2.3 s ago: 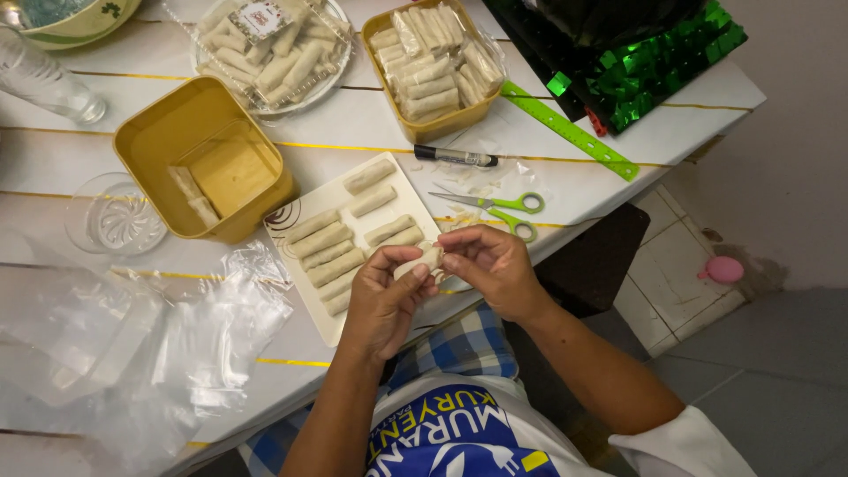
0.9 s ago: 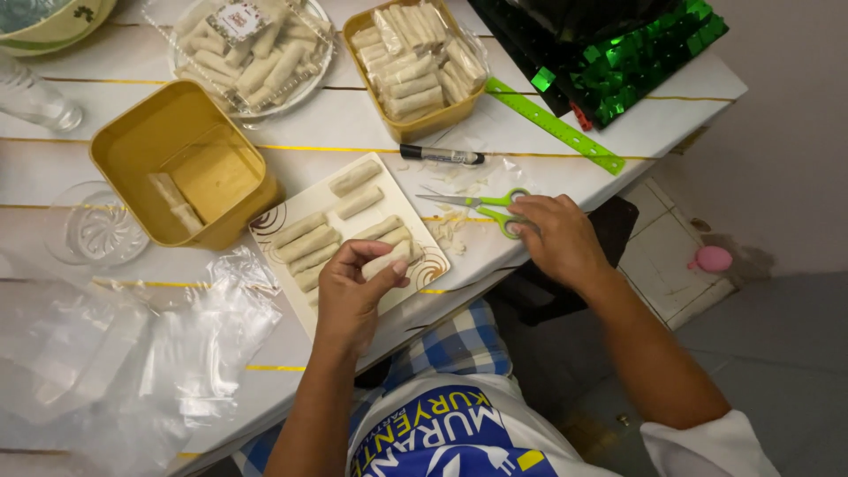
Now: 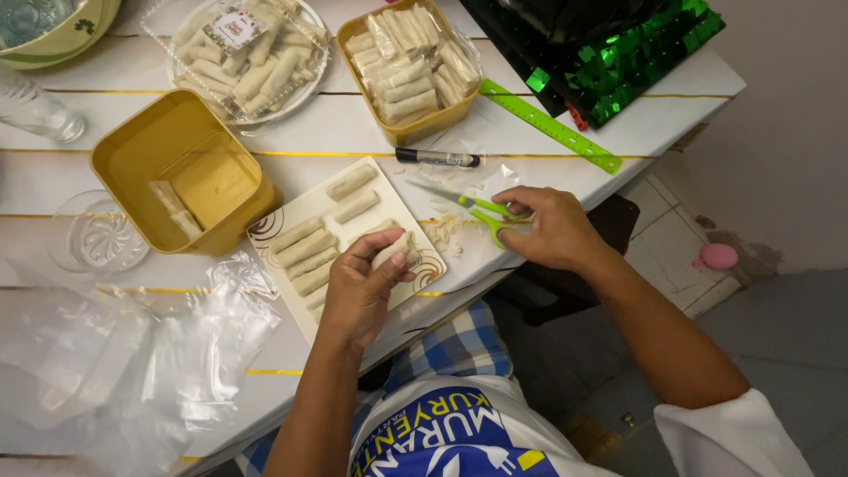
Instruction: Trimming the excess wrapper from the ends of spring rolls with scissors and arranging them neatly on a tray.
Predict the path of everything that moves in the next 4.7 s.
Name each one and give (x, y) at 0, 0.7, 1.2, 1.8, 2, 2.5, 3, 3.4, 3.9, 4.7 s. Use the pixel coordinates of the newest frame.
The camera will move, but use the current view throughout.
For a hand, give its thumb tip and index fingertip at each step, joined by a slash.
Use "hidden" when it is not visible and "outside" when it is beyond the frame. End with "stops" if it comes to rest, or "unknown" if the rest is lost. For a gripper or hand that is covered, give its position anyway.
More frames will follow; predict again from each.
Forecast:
green-handled scissors: (474, 207) (477, 265) (476, 270) (477, 275) (478, 276) (480, 279) (479, 280) (480, 278) (484, 273) (487, 283)
pale spring roll: (394, 252) (411, 236) (420, 238) (423, 241) (425, 241) (429, 240) (427, 242) (429, 239) (429, 235) (424, 241)
left hand: (403, 254)/(401, 232) (426, 238)/(415, 218) (438, 240)/(426, 219) (442, 243)/(434, 226) (443, 242)/(437, 224) (446, 238)/(442, 225) (442, 237)/(440, 229) (439, 232)/(440, 227) (430, 228)/(436, 225) (431, 237)/(436, 233)
right hand: (506, 237)/(497, 203) (487, 316)/(477, 272) (483, 320)/(471, 281) (484, 323)/(474, 291) (485, 324)/(475, 294) (488, 321)/(479, 293) (483, 324)/(478, 298) (481, 320)/(474, 300) (492, 326)/(489, 282) (496, 333)/(483, 297)

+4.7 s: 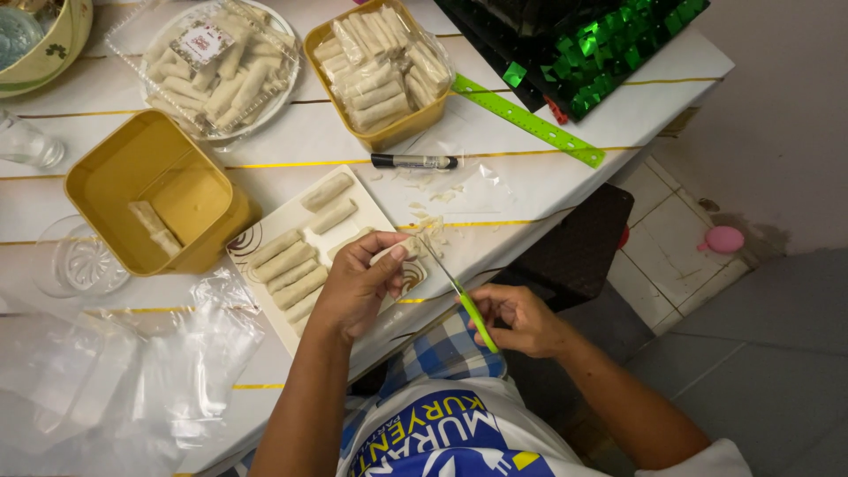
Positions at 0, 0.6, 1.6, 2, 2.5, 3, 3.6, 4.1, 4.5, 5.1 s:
green-handled scissors: (460, 293) (449, 290) (453, 283) (456, 278) (454, 280) (449, 283) (446, 283) (446, 283) (446, 282) (454, 271)
left hand: (402, 248)/(409, 242) (403, 248)/(406, 246) (408, 242)/(412, 245) (402, 240)/(406, 246) (393, 233)/(406, 239) (390, 237)/(400, 237) stops
right hand: (474, 341)/(460, 304) (460, 339)/(451, 306) (461, 321)/(453, 295) (465, 323)/(458, 293) (463, 325)/(454, 296) (457, 335)/(453, 292) (460, 326)/(454, 282) (460, 326)/(453, 283) (458, 324)/(453, 284) (464, 315)/(458, 282)

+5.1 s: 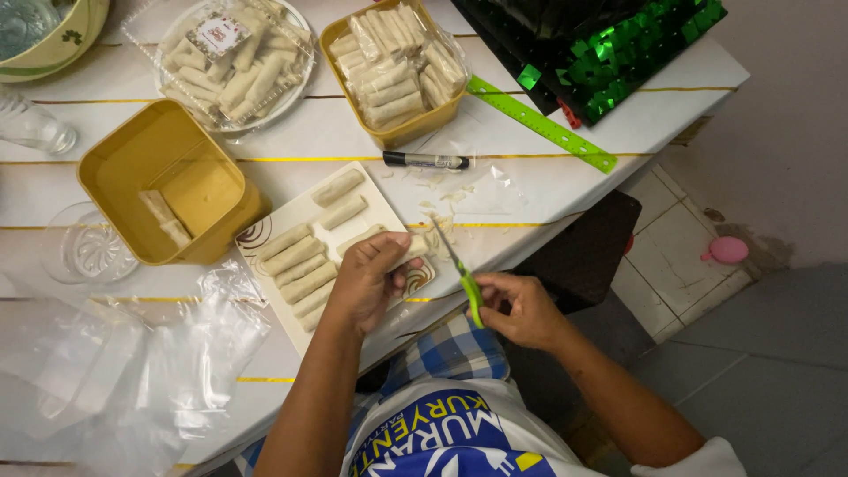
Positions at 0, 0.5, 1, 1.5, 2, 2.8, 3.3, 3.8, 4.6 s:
green-handled scissors: (462, 272) (468, 231) (457, 209) (447, 213) stops
pale spring roll: (407, 249) (401, 253) (383, 267) (368, 287) (341, 301) (334, 312) (343, 313) (342, 305) (345, 311)
left hand: (408, 239)/(417, 242) (404, 251)/(407, 237) (387, 271)/(390, 250) (381, 297)/(366, 264) (348, 310)/(338, 286) (341, 318)/(331, 298) (349, 323)/(341, 302) (341, 313)/(340, 294) (351, 322)/(340, 298)
right hand: (472, 316)/(467, 283) (488, 262)/(497, 234) (485, 233)/(481, 208) (382, 305)/(371, 264) (349, 307)/(344, 283) (342, 312)/(335, 295) (346, 315)/(342, 299) (356, 326)/(343, 275) (346, 320)/(340, 299)

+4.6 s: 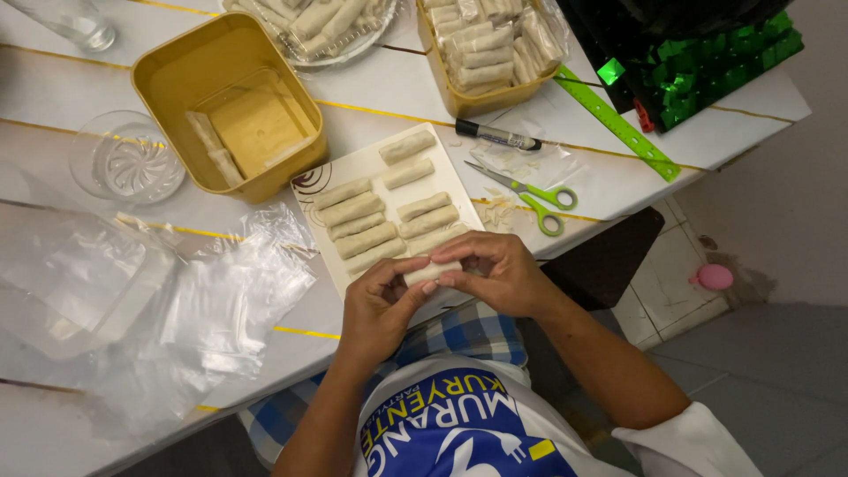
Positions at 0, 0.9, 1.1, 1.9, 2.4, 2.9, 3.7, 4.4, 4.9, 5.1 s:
pale spring roll: (432, 273) (434, 271) (434, 273) (430, 271) (436, 274) (433, 274) (412, 188) stops
left hand: (433, 285)/(422, 259) (437, 290)/(419, 249) (435, 284)/(426, 256) (428, 279)/(423, 257) (436, 283)/(428, 259) (436, 282)/(430, 260) (382, 253)/(362, 216) (371, 256)/(361, 227) (365, 259)/(351, 227) (359, 258)/(346, 228)
right hand: (437, 283)/(433, 260) (437, 277)/(436, 257) (438, 281)/(436, 259) (442, 289)/(438, 248) (440, 282)/(437, 258) (438, 280)/(435, 259) (422, 190)/(419, 174) (413, 188)/(408, 175) (448, 168)/(442, 141) (432, 180)/(429, 150)

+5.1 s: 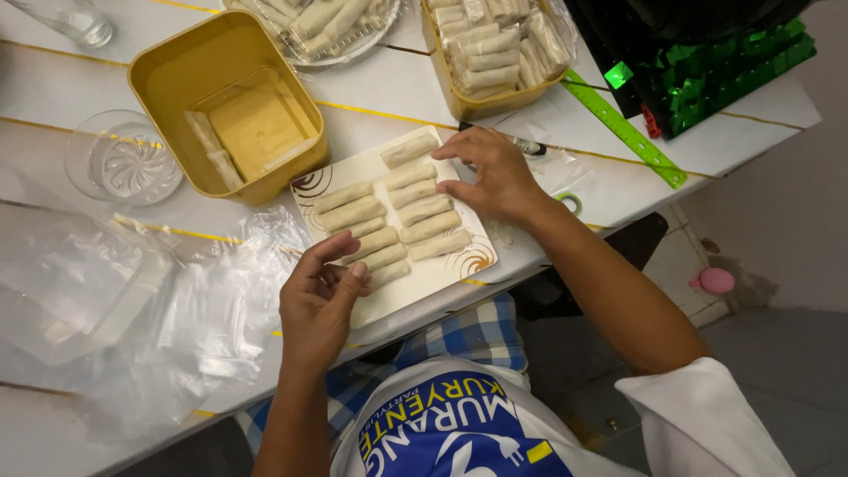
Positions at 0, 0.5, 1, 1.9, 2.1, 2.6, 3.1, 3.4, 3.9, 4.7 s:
pale spring roll: (424, 209) (424, 209) (424, 209) (424, 209) (424, 209) (424, 210) (424, 205) (421, 218) (412, 256) (409, 266)
left hand: (361, 266)/(348, 234) (348, 269)/(336, 240) (339, 277)/(325, 249) (329, 293)/(318, 264) (328, 292)/(318, 266) (345, 285)/(330, 256) (395, 251)/(382, 215) (429, 237)/(415, 198) (422, 268)/(414, 242) (409, 270)/(408, 251)
right hand: (436, 185)/(433, 155) (414, 193)/(413, 168) (432, 188)/(429, 154) (444, 181)/(440, 160) (446, 206)/(442, 187) (435, 212)/(435, 199) (439, 202)/(437, 193) (440, 223)/(437, 212) (430, 267)/(426, 242) (424, 286)/(418, 248)

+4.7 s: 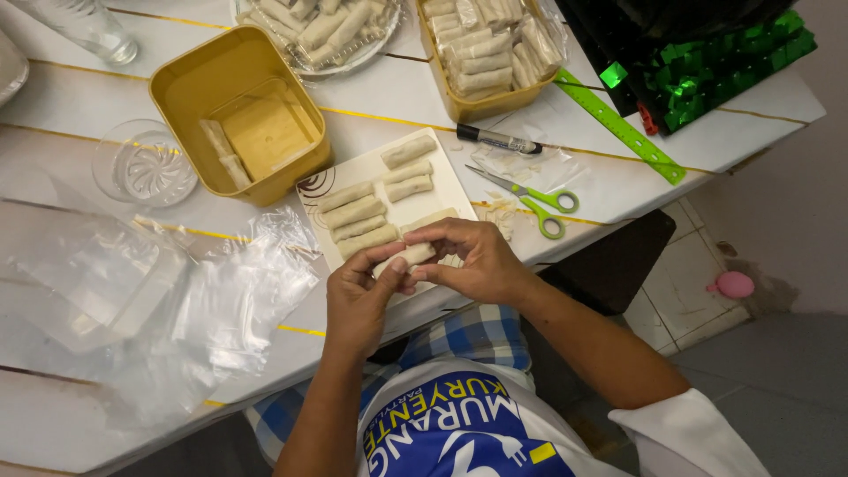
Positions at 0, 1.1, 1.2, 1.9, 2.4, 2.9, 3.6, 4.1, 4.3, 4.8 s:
pale spring roll: (404, 260) (401, 269) (402, 269) (401, 268) (401, 271) (400, 274) (413, 272) (432, 258) (435, 255) (439, 251)
left hand: (400, 261)/(400, 244) (407, 276)/(398, 254) (406, 276)/(398, 255) (409, 279)/(393, 248) (402, 287)/(387, 260) (401, 289)/(387, 264) (420, 285)/(409, 257) (443, 262)/(435, 241) (443, 257)/(440, 239) (453, 259)/(442, 236)
right hand: (413, 274)/(408, 239) (409, 276)/(405, 251) (410, 273)/(406, 251) (412, 272)/(408, 249) (410, 273)/(404, 251) (411, 276)/(406, 251) (433, 282)/(430, 242) (460, 267)/(459, 234) (466, 262)/(463, 231) (475, 251)/(475, 223)

